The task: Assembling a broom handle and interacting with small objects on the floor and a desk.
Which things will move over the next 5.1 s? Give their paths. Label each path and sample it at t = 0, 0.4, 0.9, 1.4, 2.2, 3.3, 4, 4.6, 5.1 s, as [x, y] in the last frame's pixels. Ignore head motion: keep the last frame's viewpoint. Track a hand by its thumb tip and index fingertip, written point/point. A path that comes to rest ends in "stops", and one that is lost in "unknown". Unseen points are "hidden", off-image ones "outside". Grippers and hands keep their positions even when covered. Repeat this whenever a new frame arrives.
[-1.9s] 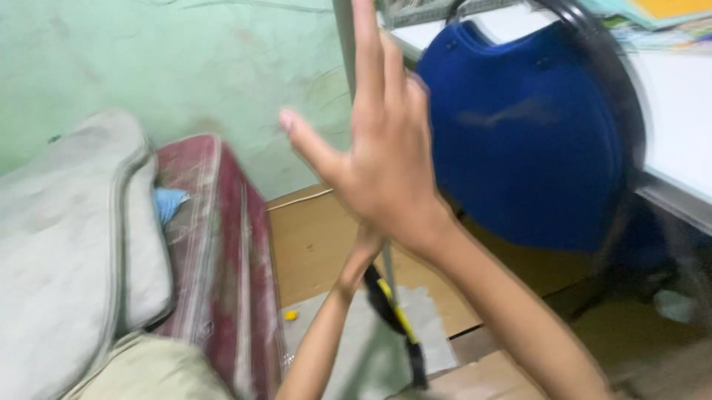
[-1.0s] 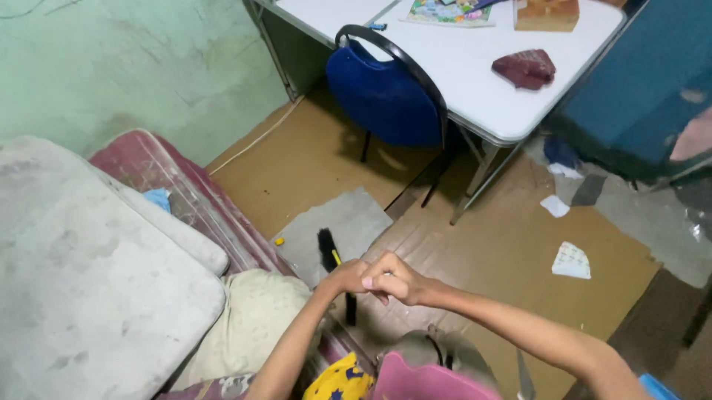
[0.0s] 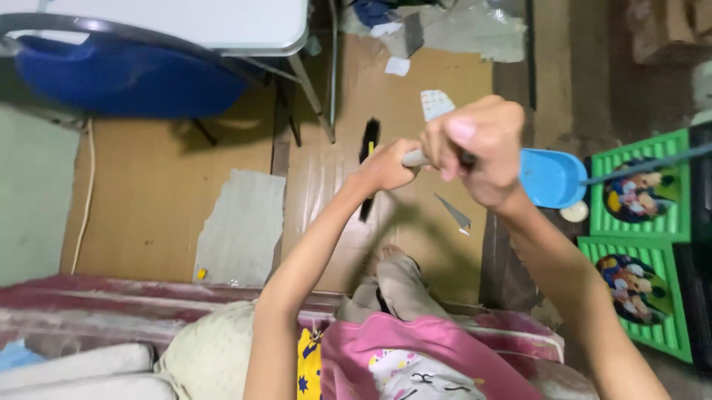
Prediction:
broom with grey handle and black-yellow head: [395, 162] [304, 220] [357, 194] [450, 168] [278, 284] [470, 198] [290, 274] [415, 154] [462, 43]
left hand: [414, 171]/[423, 164] [337, 228]/[337, 215] [393, 206]/[394, 191] [459, 188]/[466, 171] [312, 279]/[308, 264] [485, 218]/[493, 217] [339, 276]/[342, 251] [437, 192]/[442, 182] [476, 92]/[485, 78]
right hand: [455, 128]/[451, 174] [345, 222]/[352, 234] [391, 185]/[405, 207] [480, 146]/[485, 172] [285, 307]/[303, 309] [596, 154]/[602, 188] [325, 267]/[322, 265] [505, 108]/[521, 129] outside/[531, 22]

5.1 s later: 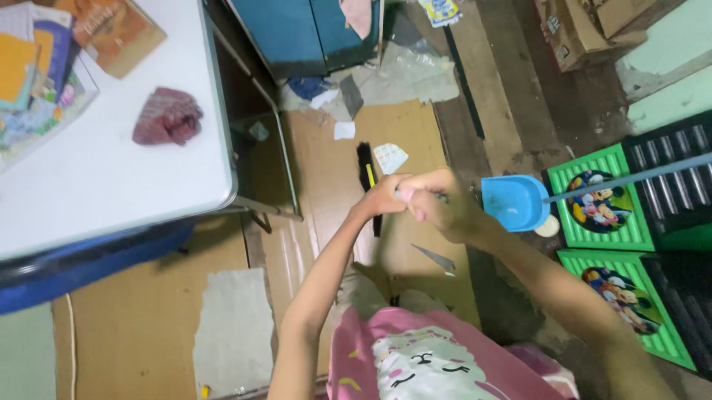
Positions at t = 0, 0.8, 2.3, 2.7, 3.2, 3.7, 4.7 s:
broom with grey handle and black-yellow head: [378, 191] [276, 172] [349, 162] [364, 154] [364, 151] [294, 129] [315, 164]
left hand: [410, 204]/[415, 188] [311, 202]/[318, 188] [352, 189]/[364, 187] [367, 186]/[376, 186] [366, 169]/[362, 172] [331, 149]/[341, 131] [337, 183]/[346, 174]
right hand: [410, 194]/[425, 211] [276, 201]/[276, 200] [290, 189]/[308, 198] [313, 180]/[329, 191] [313, 159]/[323, 170] [305, 79]/[304, 98] [316, 140]/[319, 140]

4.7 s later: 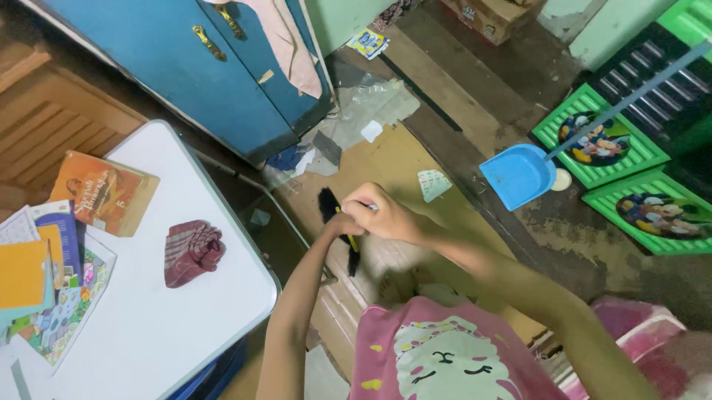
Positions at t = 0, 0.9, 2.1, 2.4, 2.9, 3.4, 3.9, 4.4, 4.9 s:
broom with grey handle and black-yellow head: [345, 226] [386, 212] [301, 247] [310, 227] [355, 205] [362, 202] [374, 197] [372, 212] [295, 258]
left hand: [365, 232]/[369, 220] [400, 213]/[408, 202] [332, 238]/[332, 231] [348, 228]/[347, 214] [392, 209]/[394, 199] [395, 209]/[391, 199] [408, 201]/[405, 191] [377, 189]/[374, 187] [332, 238]/[331, 235]
right hand: [349, 208]/[351, 205] [384, 182]/[402, 206] [306, 255]/[318, 253] [322, 228]/[322, 219] [365, 198]/[367, 193] [370, 192]/[371, 195] [385, 183]/[386, 186] [329, 187]/[351, 195] [285, 277]/[294, 278]

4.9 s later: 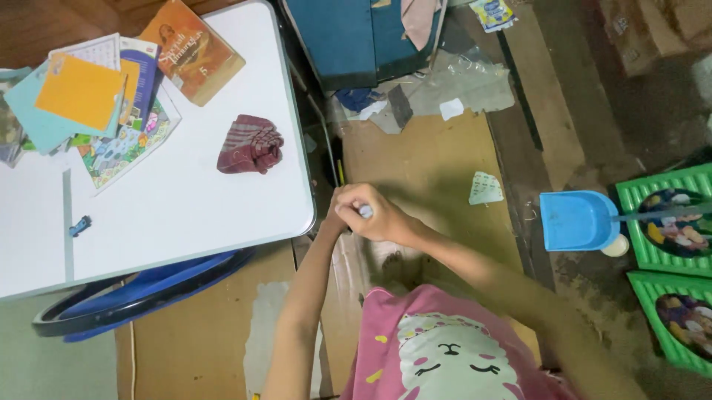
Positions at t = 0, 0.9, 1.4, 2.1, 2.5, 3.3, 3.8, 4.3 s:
broom with grey handle and black-yellow head: [343, 194] [457, 181] [411, 100] [467, 62] [493, 10] [418, 22] [481, 25] outside
oblong white paper scrap: [373, 109] [373, 109] [387, 98] [416, 78] [422, 48] outside stops
left hand: [378, 193]/[378, 188] [490, 172]/[495, 165] [437, 130]/[433, 122] [482, 92]/[485, 82] [504, 40]/[519, 28] [433, 76]/[443, 69] [482, 52]/[486, 48] [419, 24]/[431, 17]
right hand: [337, 208]/[343, 213] [473, 152]/[478, 142] [432, 114]/[442, 125] [510, 29]/[507, 36] outside outside outside outside

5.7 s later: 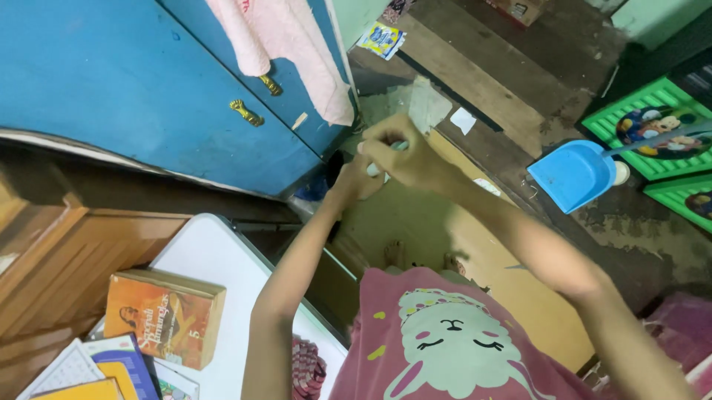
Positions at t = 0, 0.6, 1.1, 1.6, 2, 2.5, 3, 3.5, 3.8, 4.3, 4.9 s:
broom with grey handle and black-yellow head: [358, 176] [463, 164] [370, 183] [443, 178] [458, 177] [374, 169] [410, 163] [425, 148] [390, 161] [455, 141] [391, 139]
oblong white paper scrap: [412, 169] [412, 169] hidden hidden hidden [479, 169] [446, 155] stops
left hand: [386, 172]/[382, 151] [490, 159]/[493, 143] [408, 172]/[407, 168] [474, 189]/[479, 176] [485, 156]/[491, 141] [382, 163]/[376, 148] [434, 159]/[442, 150] [453, 150]/[455, 138] [420, 177]/[420, 158] [468, 160]/[476, 144] [428, 150]/[428, 131]
right hand: [368, 148]/[373, 143] [477, 139]/[495, 153] [381, 163]/[386, 161] [480, 167]/[491, 183] [475, 133]/[503, 152] [387, 156]/[386, 148] [453, 130]/[461, 155] [481, 121]/[485, 152] [433, 164]/[435, 182] [490, 133]/[492, 155] [420, 138]/[425, 146]

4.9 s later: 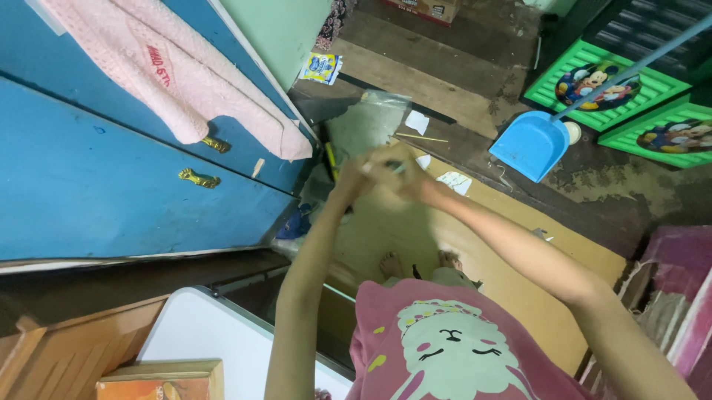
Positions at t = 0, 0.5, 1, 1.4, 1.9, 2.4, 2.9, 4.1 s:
broom with grey handle and black-yellow head: [345, 172] [352, 164] [357, 129] [308, 53] [393, 4] outside outside [488, 91]
oblong white paper scrap: [423, 162] [423, 162] [423, 162] [423, 162] [423, 162] [423, 162] [423, 162] [434, 175]
yellow and blue sachet: [320, 68] [320, 68] [320, 68] [320, 68] [320, 68] [320, 68] outside [479, 106]
clear plastic wrapper: [385, 102] [385, 102] hidden hidden hidden hidden outside [473, 74]
left hand: [385, 170]/[381, 153] [376, 164]/[372, 142] [390, 110]/[393, 87] [345, 79]/[340, 74] [424, 37]/[426, 23] outside/[467, 2] [383, 27]/[389, 21] [514, 124]/[526, 109]
right hand: [368, 169]/[376, 174] [342, 147]/[350, 151] [339, 62]/[366, 79] [318, 21]/[320, 27] outside outside outside [554, 20]/[560, 45]

